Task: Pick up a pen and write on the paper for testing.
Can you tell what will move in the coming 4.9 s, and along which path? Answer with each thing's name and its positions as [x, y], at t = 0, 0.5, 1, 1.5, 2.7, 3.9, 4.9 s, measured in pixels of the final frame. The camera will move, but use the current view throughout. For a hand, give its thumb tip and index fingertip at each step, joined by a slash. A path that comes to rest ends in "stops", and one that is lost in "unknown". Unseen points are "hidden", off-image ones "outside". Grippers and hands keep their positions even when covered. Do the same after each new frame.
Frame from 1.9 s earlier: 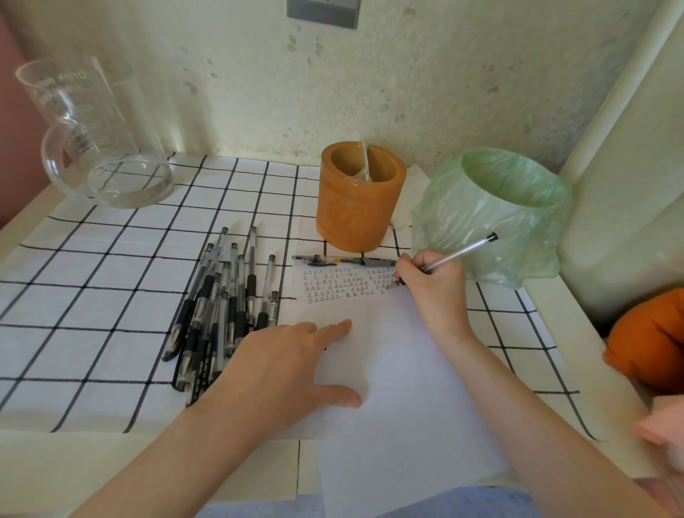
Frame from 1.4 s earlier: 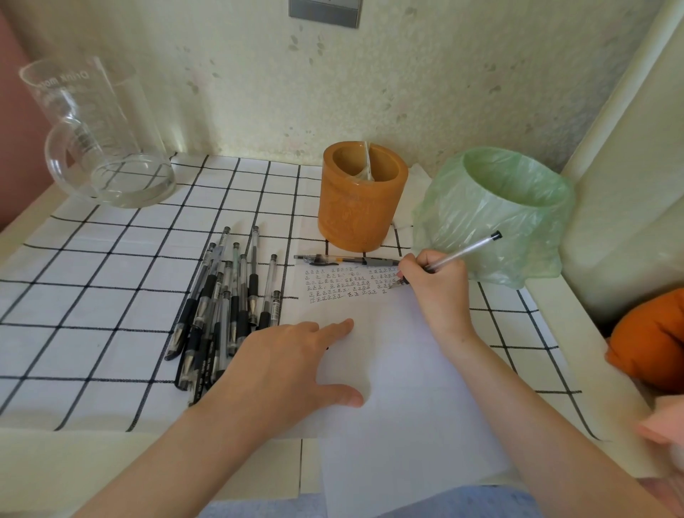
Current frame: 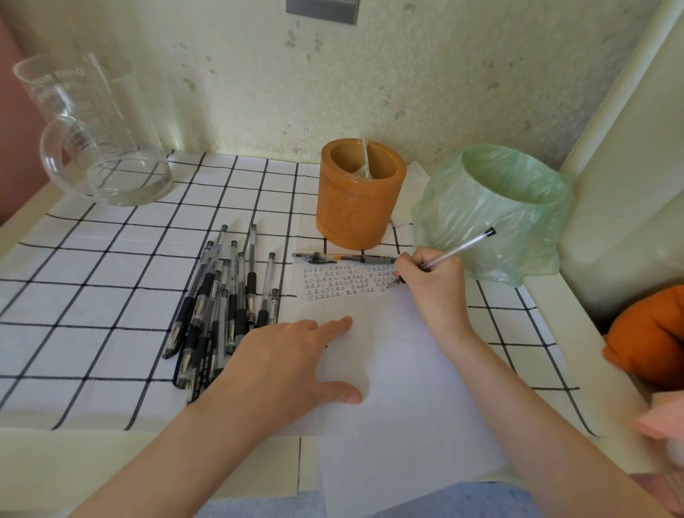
clear gel pen with black grip: [442, 256] [443, 257] [457, 244] [419, 267] [400, 281] [496, 152] [484, 175]
clear labelled gel pen with black grip: [274, 308] [274, 308] [274, 308] [274, 308] hidden hidden [293, 316]
left hand: [374, 384]/[364, 295] [374, 383]/[364, 295] [341, 304]/[357, 256] [361, 310]/[337, 224] [375, 313]/[357, 325] [372, 353]/[379, 317] [312, 303]/[297, 304]
right hand: [401, 263]/[402, 280] [403, 265]/[413, 282] [409, 224]/[393, 248] [379, 262]/[396, 277] [364, 290]/[375, 298] [479, 151]/[527, 169] [336, 289]/[334, 319]

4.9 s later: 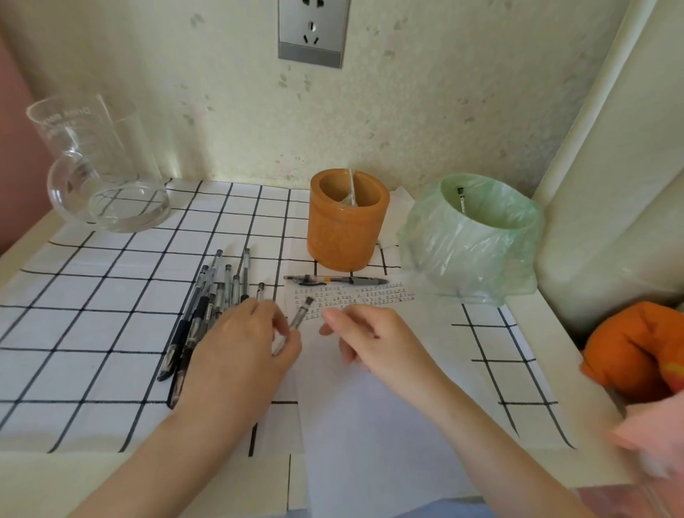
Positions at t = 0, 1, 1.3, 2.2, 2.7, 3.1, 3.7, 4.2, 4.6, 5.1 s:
clear labelled gel pen with black grip: [283, 336] [362, 306] [366, 303] [435, 282] [433, 282] [433, 282] [434, 282] [433, 283] [434, 282] [444, 282]
clear pen cap with black clip: hidden hidden [309, 345] [335, 367] hidden hidden hidden hidden hidden [328, 348]
left hand: [301, 324]/[287, 325] [349, 316]/[355, 348] [352, 317]/[355, 329] [335, 356]/[356, 353] [333, 362]/[359, 341] [323, 369]/[359, 338] [332, 360]/[358, 333] [331, 361]/[359, 335] [333, 363]/[358, 346] [337, 348]/[362, 310]
right hand: [324, 311]/[323, 339] [334, 298]/[343, 320] [358, 281]/[367, 302] [395, 280]/[407, 298] [394, 279]/[403, 298] [395, 281]/[405, 299] [395, 283]/[406, 299] [394, 286]/[407, 300] [396, 286]/[411, 299] [398, 266]/[414, 291]

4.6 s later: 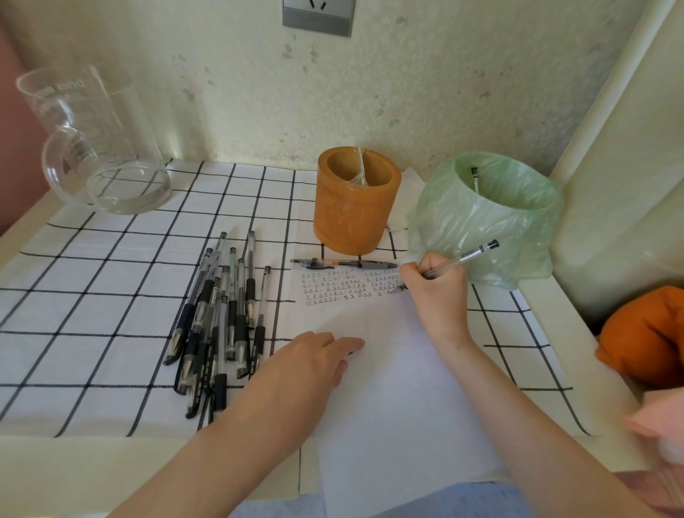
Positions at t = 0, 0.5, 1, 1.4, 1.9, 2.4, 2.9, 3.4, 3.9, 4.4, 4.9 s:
clear labelled gel pen with black grip: [447, 266] [458, 265] [410, 266] [384, 282] [383, 284] [412, 230] [349, 274] stops
clear gel pen with black grip: [261, 318] [261, 318] [261, 318] [261, 318] [261, 318] [261, 318] [273, 314] [326, 265] [371, 289] [429, 260] [440, 267]
clear pen cap with black clip: hidden [338, 333] [332, 322] [329, 324] [332, 319] [380, 288] hidden hidden hidden hidden hidden
left hand: [343, 348]/[368, 331] [348, 333]/[373, 294] [362, 327]/[337, 265] [354, 326]/[359, 316] [340, 320]/[349, 344] [329, 303]/[313, 314] [290, 308]/[266, 307] [318, 288]/[315, 293] [350, 307]/[357, 330] [344, 312]/[356, 308] [367, 378]/[365, 307]
right hand: [406, 270]/[423, 283] [409, 249]/[427, 275] [373, 266]/[375, 279] [357, 294]/[360, 293] [350, 295]/[353, 300] [374, 247]/[364, 257] [390, 272]/[379, 256] [342, 274]/[337, 282] [354, 295]/[350, 301] [403, 255]/[415, 264] [401, 249]/[402, 271]

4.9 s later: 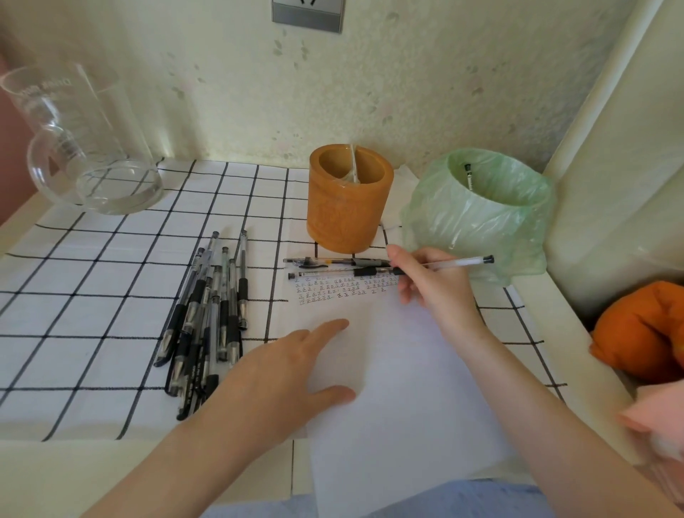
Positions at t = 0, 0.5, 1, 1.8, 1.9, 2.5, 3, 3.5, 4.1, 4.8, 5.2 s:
clear gel pen with black grip: [433, 265] [446, 260] [442, 261] [443, 261] [444, 261] [443, 260] [443, 261] [455, 281] [426, 290] [389, 290] [387, 280]
clear pen cap with black clip: hidden hidden hidden hidden hidden hidden hidden [326, 324] [338, 336] [340, 313] [339, 309]
left hand: [360, 377]/[358, 306] [361, 380]/[358, 308] [361, 381]/[358, 308] [361, 381]/[357, 310] [361, 381]/[357, 310] [360, 382]/[357, 309] [362, 381]/[358, 308] [329, 321]/[341, 275] [356, 339]/[339, 254] [326, 303]/[338, 337] [330, 300]/[343, 337]
right hand: [394, 247]/[396, 269] [404, 257]/[417, 279] [403, 258]/[417, 280] [404, 262]/[418, 278] [403, 261]/[416, 280] [404, 264]/[417, 281] [405, 264]/[422, 279] [422, 247]/[401, 281] [374, 278]/[406, 305] [366, 280]/[367, 300] [344, 276]/[337, 300]

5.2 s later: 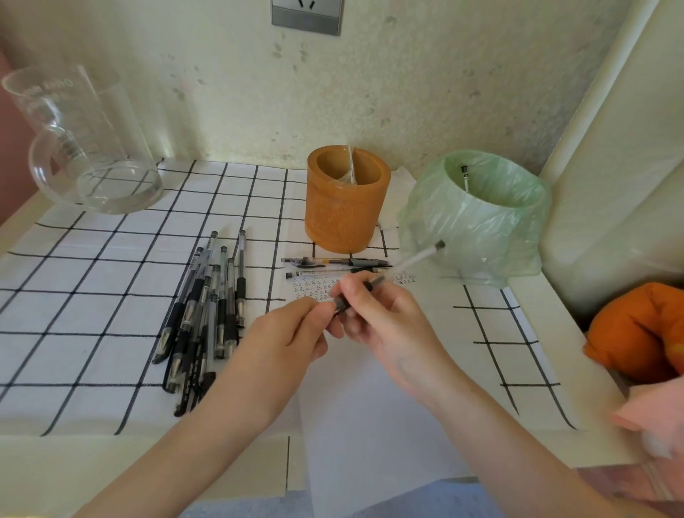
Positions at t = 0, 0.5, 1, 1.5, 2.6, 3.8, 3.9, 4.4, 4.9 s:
clear gel pen with black grip: [379, 279] [355, 277] [349, 282] [344, 274] stops
black-ink gel pen with label: [240, 278] [240, 278] [236, 266] [262, 283] [259, 281] [449, 245] [437, 249] [430, 256] [442, 258]
clear pen cap with black clip: hidden hidden hidden hidden hidden [322, 325] [328, 331] [316, 342] hidden
left hand: [325, 299]/[338, 335] [253, 333]/[243, 315] [240, 332]/[232, 306] [241, 325]/[249, 286] [252, 296]/[248, 266] [319, 321]/[350, 311] [324, 325]/[357, 313] [360, 380]/[363, 309] [360, 377]/[363, 309]
right hand: [339, 275]/[333, 298] [374, 280]/[371, 278] [359, 290]/[360, 291] [341, 283]/[336, 297] [332, 291]/[322, 303] [436, 229]/[414, 239] [419, 236]/[397, 245] [387, 251]/[395, 257] [398, 251]/[415, 276]

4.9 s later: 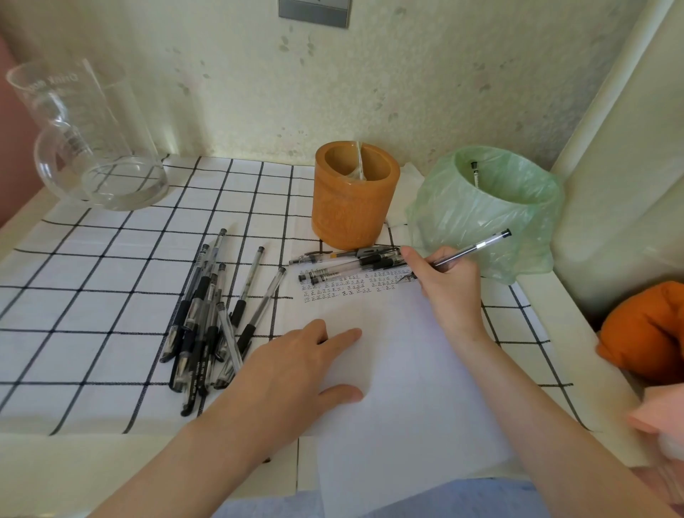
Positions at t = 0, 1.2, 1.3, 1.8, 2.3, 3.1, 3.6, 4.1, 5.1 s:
black-ink gel pen with label: [454, 256] [453, 259] [454, 258] [456, 258] [454, 257] [444, 257] [394, 284] [383, 274] [358, 250]
left hand: [370, 376]/[372, 308] [370, 376]/[370, 307] [369, 375]/[369, 307] [369, 375]/[369, 307] [367, 375]/[368, 307] [351, 319]/[332, 229] [358, 327]/[355, 254] [359, 320]/[347, 344] [315, 315]/[314, 318]
right hand: [407, 249]/[424, 275] [413, 260]/[428, 276] [414, 260]/[429, 277] [414, 257]/[426, 275] [413, 261]/[430, 276] [408, 235]/[404, 267] [355, 282]/[369, 293] [364, 292]/[355, 291] [398, 256]/[375, 229]

